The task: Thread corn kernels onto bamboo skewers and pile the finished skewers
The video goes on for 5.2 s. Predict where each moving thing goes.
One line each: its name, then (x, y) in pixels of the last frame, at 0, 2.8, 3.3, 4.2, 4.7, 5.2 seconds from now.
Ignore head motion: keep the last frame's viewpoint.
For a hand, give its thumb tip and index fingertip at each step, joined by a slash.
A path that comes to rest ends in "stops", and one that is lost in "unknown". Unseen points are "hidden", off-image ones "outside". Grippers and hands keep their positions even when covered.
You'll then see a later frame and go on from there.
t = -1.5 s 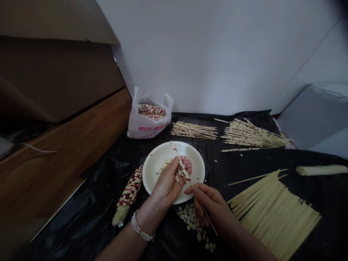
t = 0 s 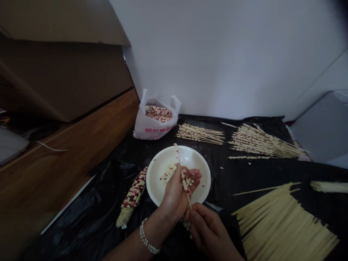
bamboo skewer threaded with corn kernels: (185, 187) (176, 203) (180, 202) (181, 201) (199, 191) (199, 186)
handful of loose corn kernels: (188, 181) (171, 175) (176, 175) (175, 174) (172, 171) hidden
left hand: (180, 163)/(187, 170) (168, 156)/(169, 166) (171, 157)/(173, 166) (172, 159)/(177, 157) (174, 159)/(179, 157) (192, 194)/(195, 181)

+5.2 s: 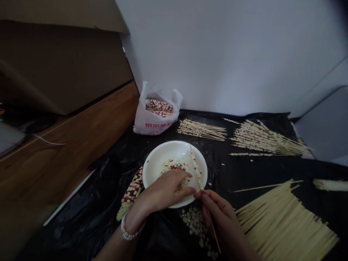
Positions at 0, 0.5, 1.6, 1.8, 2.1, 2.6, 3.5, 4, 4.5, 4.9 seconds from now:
bamboo skewer threaded with corn kernels: (200, 183) (199, 184) (196, 189) (194, 191) (192, 192) (192, 192) (188, 193) stops
left hand: (193, 190)/(196, 178) (198, 208)/(191, 201) (171, 155)/(171, 150) (169, 155)/(174, 149) (171, 154)/(174, 148) (170, 155)/(171, 149) (171, 157)/(169, 147) (172, 154)/(171, 148) (169, 154)/(169, 147) (171, 156)/(170, 148)
right hand: (202, 193)/(197, 199) (201, 192)/(196, 199) (199, 203)/(193, 211) (199, 208)/(193, 217) (202, 210)/(198, 221) (201, 213)/(197, 224) (197, 216)/(193, 227) (197, 217)/(193, 228) (195, 214)/(191, 225) (197, 212)/(191, 224)

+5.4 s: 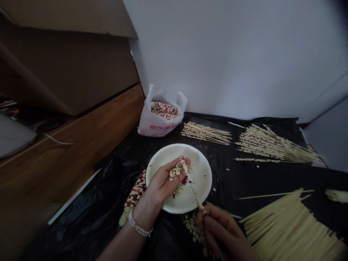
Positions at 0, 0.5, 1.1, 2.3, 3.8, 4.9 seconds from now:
left hand: (180, 162)/(183, 156) (175, 162)/(174, 152) (175, 158)/(174, 151) (173, 157)/(173, 152) (174, 157)/(174, 151) (179, 167)/(178, 154)
right hand: (204, 216)/(197, 228) (202, 222)/(197, 234) (200, 222)/(195, 235) (199, 221)/(195, 234) (200, 220)/(193, 233) (201, 218)/(195, 230)

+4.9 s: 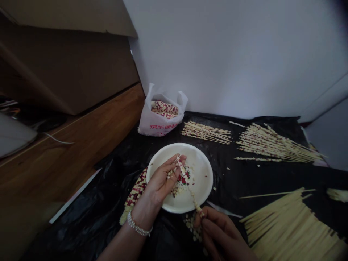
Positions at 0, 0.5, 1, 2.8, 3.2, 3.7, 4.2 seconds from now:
left hand: (179, 166)/(178, 153) (171, 158)/(171, 150) (172, 159)/(172, 150) stops

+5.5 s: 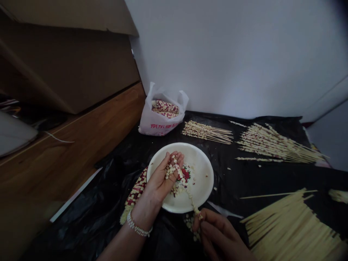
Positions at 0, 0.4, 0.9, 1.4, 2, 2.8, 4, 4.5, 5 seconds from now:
left hand: (172, 156)/(172, 150) (177, 158)/(178, 153) (179, 165)/(177, 152) (174, 160)/(170, 148) (171, 158)/(171, 151) (174, 159)/(172, 152) (173, 159)/(171, 151) (177, 158)/(176, 153) (177, 158)/(179, 156)

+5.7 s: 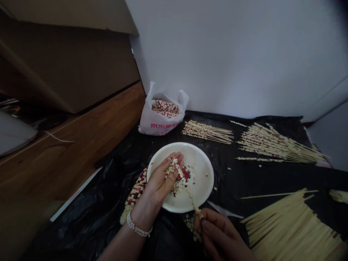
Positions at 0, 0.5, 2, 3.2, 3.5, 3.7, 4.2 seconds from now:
left hand: (175, 160)/(174, 151) (175, 159)/(174, 151) (172, 157)/(176, 152) (177, 165)/(174, 150) (171, 158)/(169, 148) stops

